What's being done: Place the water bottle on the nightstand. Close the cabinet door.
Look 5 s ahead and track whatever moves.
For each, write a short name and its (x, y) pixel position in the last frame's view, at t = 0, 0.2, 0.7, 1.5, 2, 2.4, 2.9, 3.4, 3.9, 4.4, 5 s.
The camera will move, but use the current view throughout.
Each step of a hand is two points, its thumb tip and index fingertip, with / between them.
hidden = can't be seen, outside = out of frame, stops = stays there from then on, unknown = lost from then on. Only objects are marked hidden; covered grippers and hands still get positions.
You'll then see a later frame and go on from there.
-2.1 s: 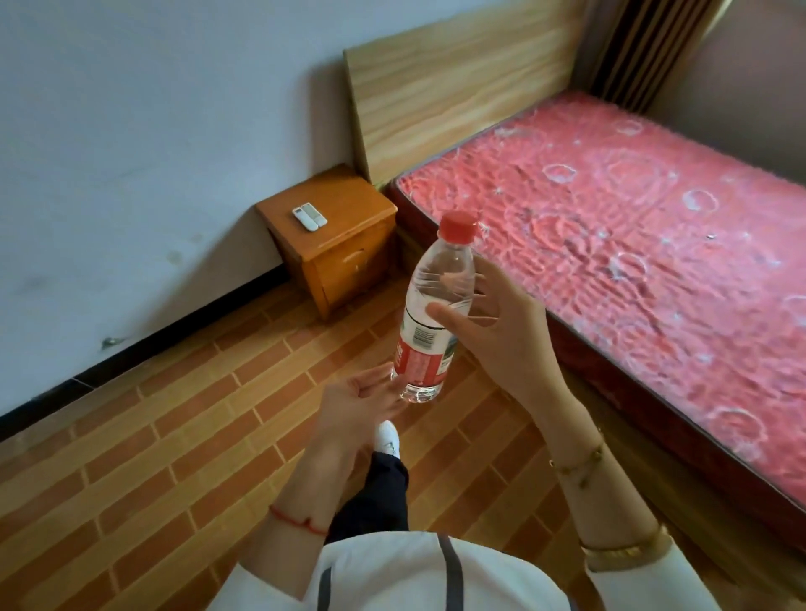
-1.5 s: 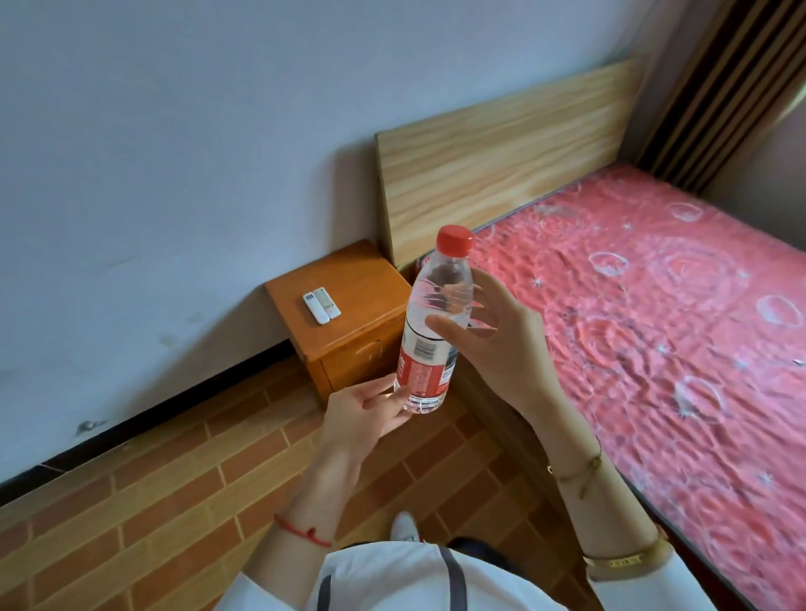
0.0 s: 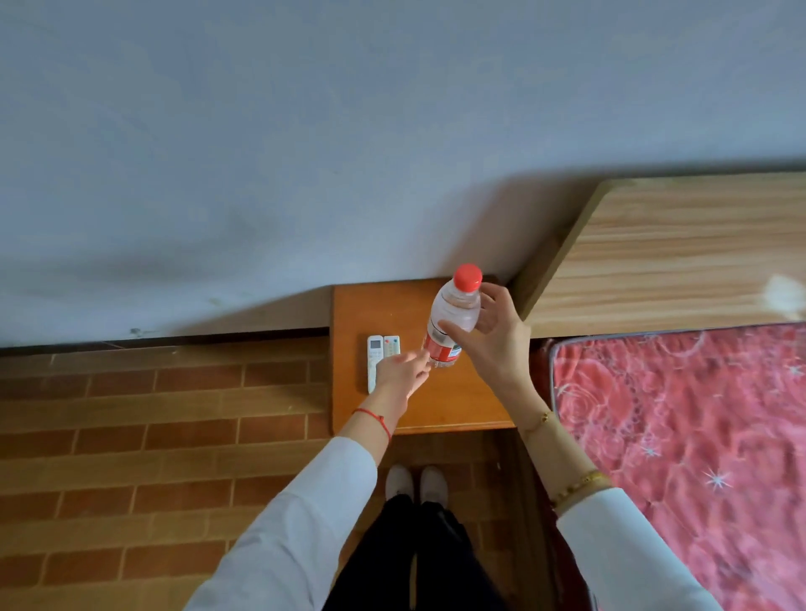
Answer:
clear plastic water bottle with red cap: (453, 316) (444, 319) (433, 334) (434, 349) (434, 349) (434, 349) (434, 349) (434, 349) (434, 349) hidden hidden
left hand: (430, 357)/(424, 357) (423, 357)/(420, 353) (420, 357)/(422, 353) (391, 368)/(388, 358) (357, 371)/(356, 351) (329, 410)/(326, 376) (278, 462)/(272, 419) outside outside unknown

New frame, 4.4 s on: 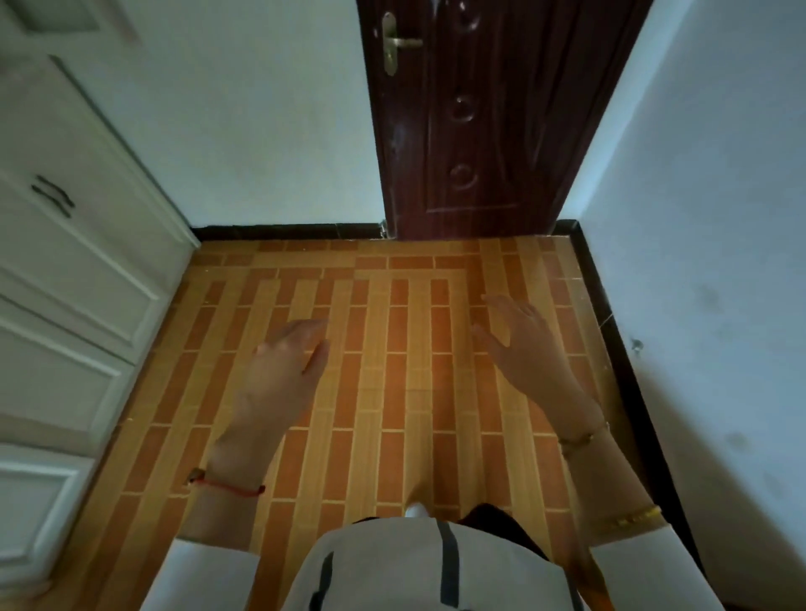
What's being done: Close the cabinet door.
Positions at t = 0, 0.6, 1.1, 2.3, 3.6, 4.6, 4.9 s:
white cabinet door with glass panel: (63, 18) (63, 18) (63, 18) (63, 18) (63, 18) outside outside
left hand: (325, 343)/(326, 321) (244, 246)/(239, 233) (198, 168)/(189, 162) (70, 81)/(62, 80) outside outside outside
right hand: (477, 326)/(485, 291) (350, 214)/(352, 197) (274, 124)/(266, 112) (130, 52)/(132, 56) outside outside outside

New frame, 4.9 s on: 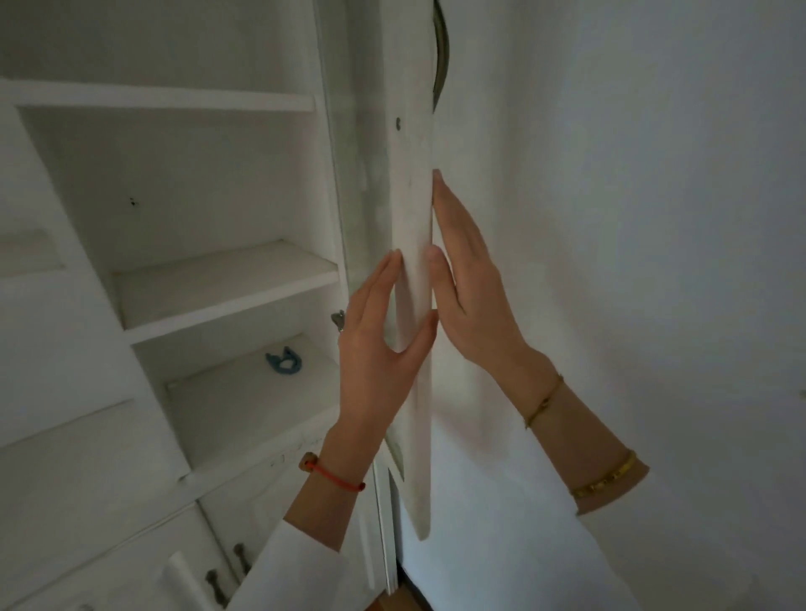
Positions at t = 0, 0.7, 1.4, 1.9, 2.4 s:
white cabinet door with glass panel: (390, 214) (262, 201) (222, 180) (207, 176) (186, 170)
left hand: (433, 312)/(393, 255) (210, 325)/(161, 282) (109, 296)/(61, 259) (110, 291)/(68, 260) (99, 303)/(60, 269)
right hand: (432, 241)/(442, 186) (185, 269)/(182, 194) (96, 249)/(71, 185) (91, 244)/(70, 183) (87, 252)/(89, 190)

